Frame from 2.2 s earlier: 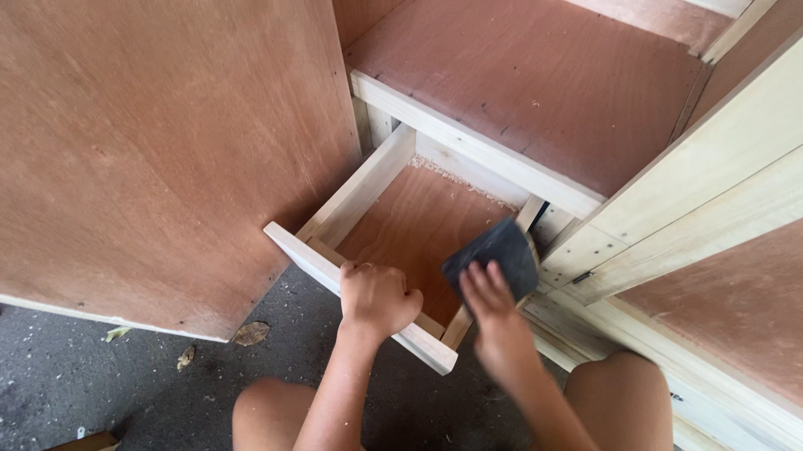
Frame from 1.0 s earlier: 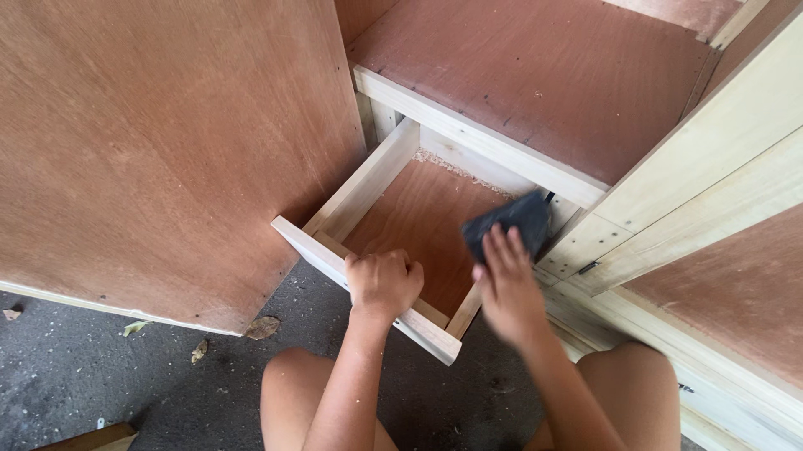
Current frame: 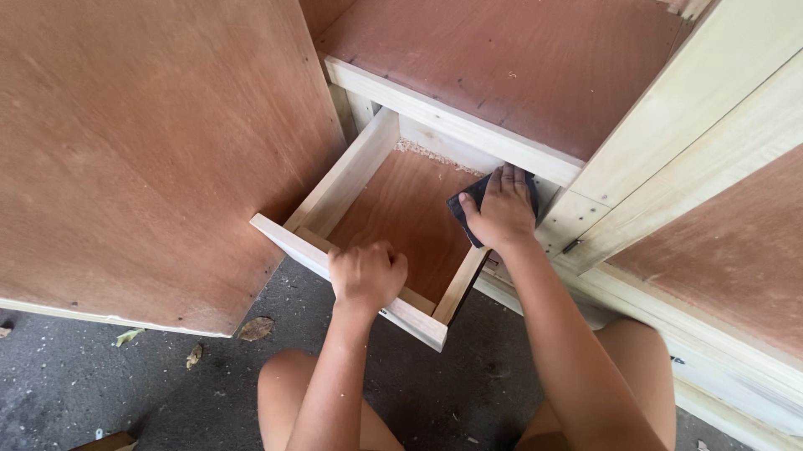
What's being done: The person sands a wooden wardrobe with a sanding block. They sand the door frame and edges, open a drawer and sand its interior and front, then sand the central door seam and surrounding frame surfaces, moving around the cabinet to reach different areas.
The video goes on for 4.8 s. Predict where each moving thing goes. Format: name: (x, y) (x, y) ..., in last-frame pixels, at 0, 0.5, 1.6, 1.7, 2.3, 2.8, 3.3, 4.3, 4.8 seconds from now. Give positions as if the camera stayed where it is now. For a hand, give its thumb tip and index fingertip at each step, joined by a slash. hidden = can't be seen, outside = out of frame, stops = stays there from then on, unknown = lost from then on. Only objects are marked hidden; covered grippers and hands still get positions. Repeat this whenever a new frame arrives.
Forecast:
black sanding block: (492, 204) (490, 209) (479, 187) (478, 201) (453, 267) (450, 274) (459, 266) (457, 268) (463, 261)
left hand: (395, 256)/(390, 267) (396, 252)/(391, 265) (397, 253)/(393, 266) (398, 252)/(393, 265) (399, 253)/(393, 266) (398, 256)/(393, 267) (394, 258)/(390, 271) (405, 279)/(395, 283) (406, 279)/(399, 281)
right hand: (460, 209)/(500, 180) (465, 208)/(505, 180) (463, 195)/(510, 174) (459, 200)/(511, 172) (453, 278)/(492, 243) (446, 279)/(496, 236) (472, 277)/(502, 249) (421, 279)/(489, 249) (434, 254)/(503, 222)

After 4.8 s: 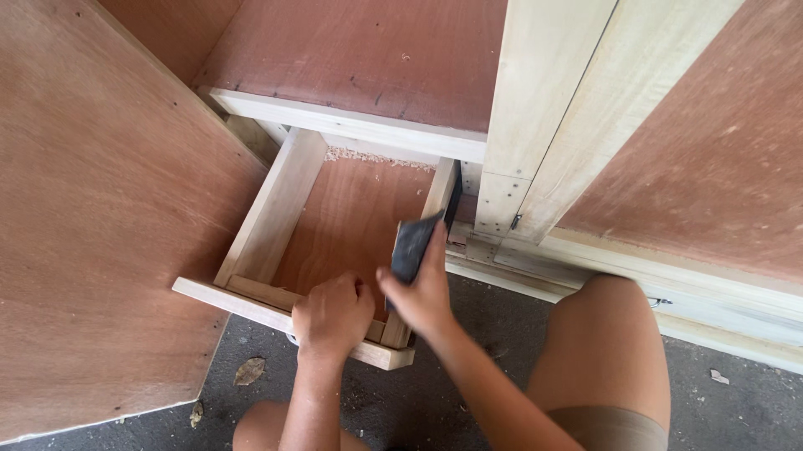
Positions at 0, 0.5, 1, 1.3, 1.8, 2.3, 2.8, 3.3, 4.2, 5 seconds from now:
black sanding block: (413, 251) (426, 190) (408, 252) (411, 249) (400, 291) (418, 241) (412, 284) (423, 241) (398, 253) (410, 232)
left hand: (360, 285)/(357, 287) (358, 287)/(356, 289) (354, 285)/(353, 283) (349, 287)/(350, 286) (349, 286)/(345, 287) (350, 278)/(348, 273) (352, 276)/(348, 260) (350, 273)/(351, 262) (344, 259)/(346, 243) (398, 245)/(395, 231)
right hand: (380, 252)/(446, 198) (395, 206)/(437, 176) (382, 259)/(434, 209) (389, 267)/(433, 233) (378, 292)/(429, 242) (394, 265)/(432, 228) (392, 289)/(431, 236) (407, 248)/(440, 212) (385, 299)/(383, 233) (390, 312)/(380, 257)

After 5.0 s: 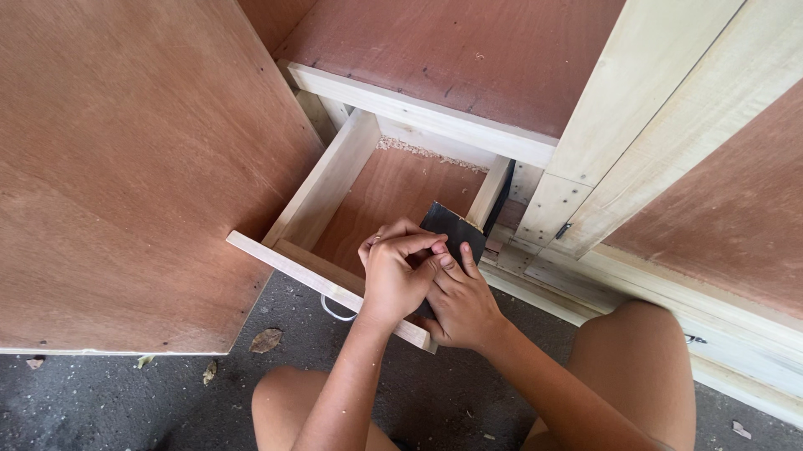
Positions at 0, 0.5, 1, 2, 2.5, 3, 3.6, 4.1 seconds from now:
black sanding block: (452, 244) (453, 235) (388, 272) (304, 181) (329, 141) (299, 190) stops
left hand: (444, 256)/(444, 242) (410, 221)/(419, 227) (269, 226)/(242, 214) (271, 208)/(248, 196) (278, 217)/(248, 202) (282, 220)/(245, 194) (274, 201)/(237, 192) (271, 195)/(236, 187)
right hand: (418, 321)/(417, 264) (436, 286)/(423, 244) (364, 319)/(336, 260) (306, 208)/(282, 194) (319, 196)/(299, 188) (324, 201)/(322, 201) (306, 230)/(290, 217) (310, 225)/(294, 217)

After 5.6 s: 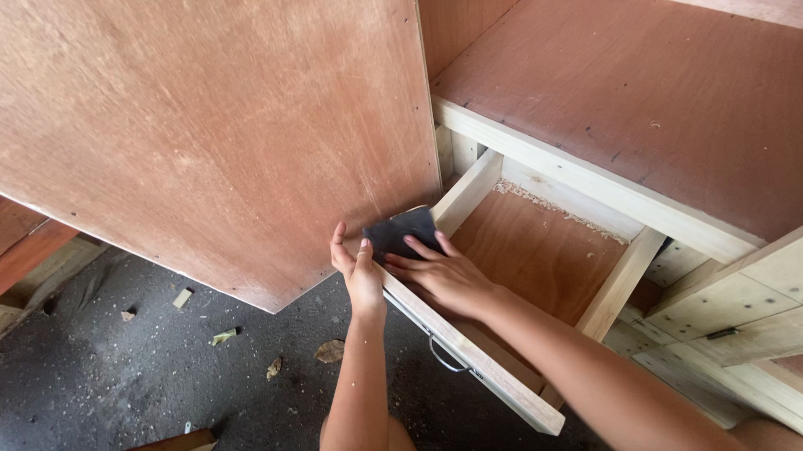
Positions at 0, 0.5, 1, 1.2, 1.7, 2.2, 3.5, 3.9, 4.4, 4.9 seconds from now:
black sanding block: (403, 237) (420, 210) (433, 212) (414, 228) (443, 209) (460, 195) (420, 254) (432, 257) (445, 270) (479, 288)
left hand: (365, 241)/(342, 222) (367, 248)/(342, 224) (369, 255)/(330, 219) (373, 254)/(335, 214) (393, 240)/(358, 192) (382, 239)/(356, 206) (361, 220)/(323, 209) (362, 233)/(323, 206) (364, 233)/(329, 204) (392, 254)/(348, 228)
right hand: (413, 276)/(386, 265) (427, 248)/(411, 236) (435, 248)/(417, 231) (428, 258)/(412, 241) (417, 242)/(417, 214) (441, 215)/(446, 187) (429, 287)/(405, 268) (446, 293)/(422, 280) (472, 297)/(428, 287) (501, 326)/(458, 306)

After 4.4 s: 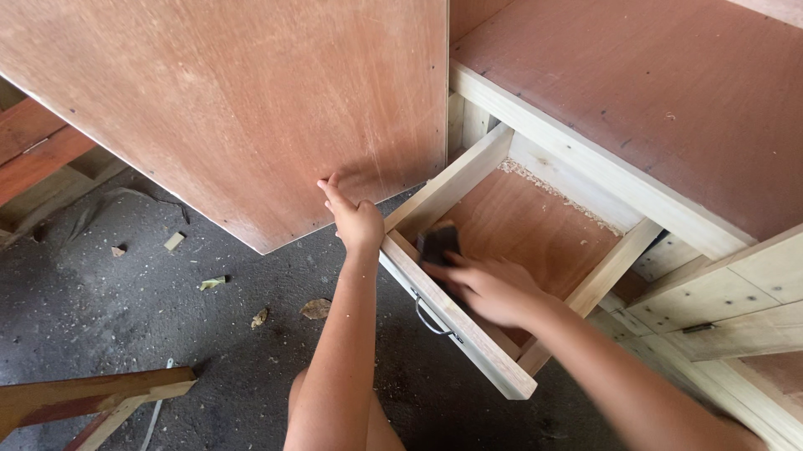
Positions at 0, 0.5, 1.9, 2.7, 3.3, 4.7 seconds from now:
black sanding block: (439, 252) (471, 275) (457, 270) (467, 285) (416, 242) (440, 260)
left hand: (362, 203)/(330, 169) (388, 229)/(346, 196) (396, 220)/(342, 203) (394, 221)/(339, 204) (390, 226)/(337, 208) (398, 222)/(341, 203)
right hand: (463, 283)/(420, 267) (487, 315)/(447, 290) (491, 299)/(453, 260) (488, 310)/(463, 289) (455, 277)/(433, 263) (477, 286)/(449, 275)

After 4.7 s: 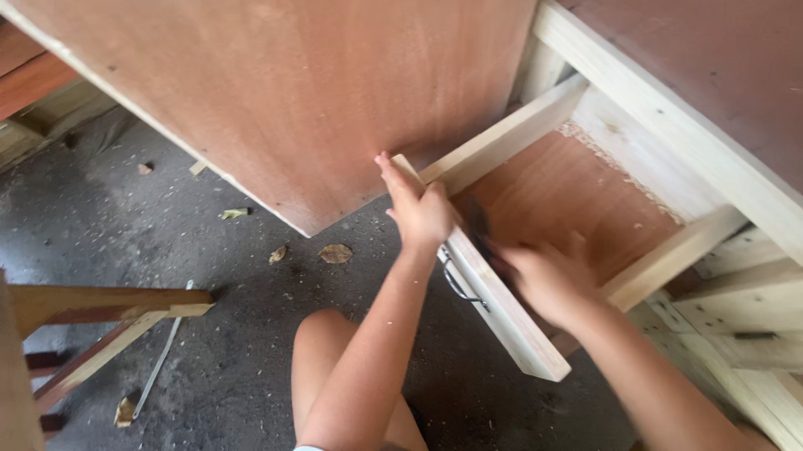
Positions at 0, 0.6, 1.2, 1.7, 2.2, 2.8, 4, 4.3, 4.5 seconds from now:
black sanding block: (477, 231) (449, 191) (451, 193) (447, 193) (445, 203) (458, 232) (486, 281) (434, 205) (484, 282)
left hand: (437, 183)/(377, 153) (431, 188)/(375, 154) (429, 194)/(381, 158) (425, 199)/(380, 158) (419, 201)/(373, 153) (412, 205)/(371, 159) (402, 211)/(367, 167) stops
right hand: (514, 264)/(484, 248) (484, 230)/(455, 218) (481, 234)/(457, 223) (474, 236)/(454, 220) (470, 241)/(449, 233) (490, 278)/(466, 268) (507, 322)/(480, 296) (456, 244)/(438, 244) (508, 325)/(485, 309)

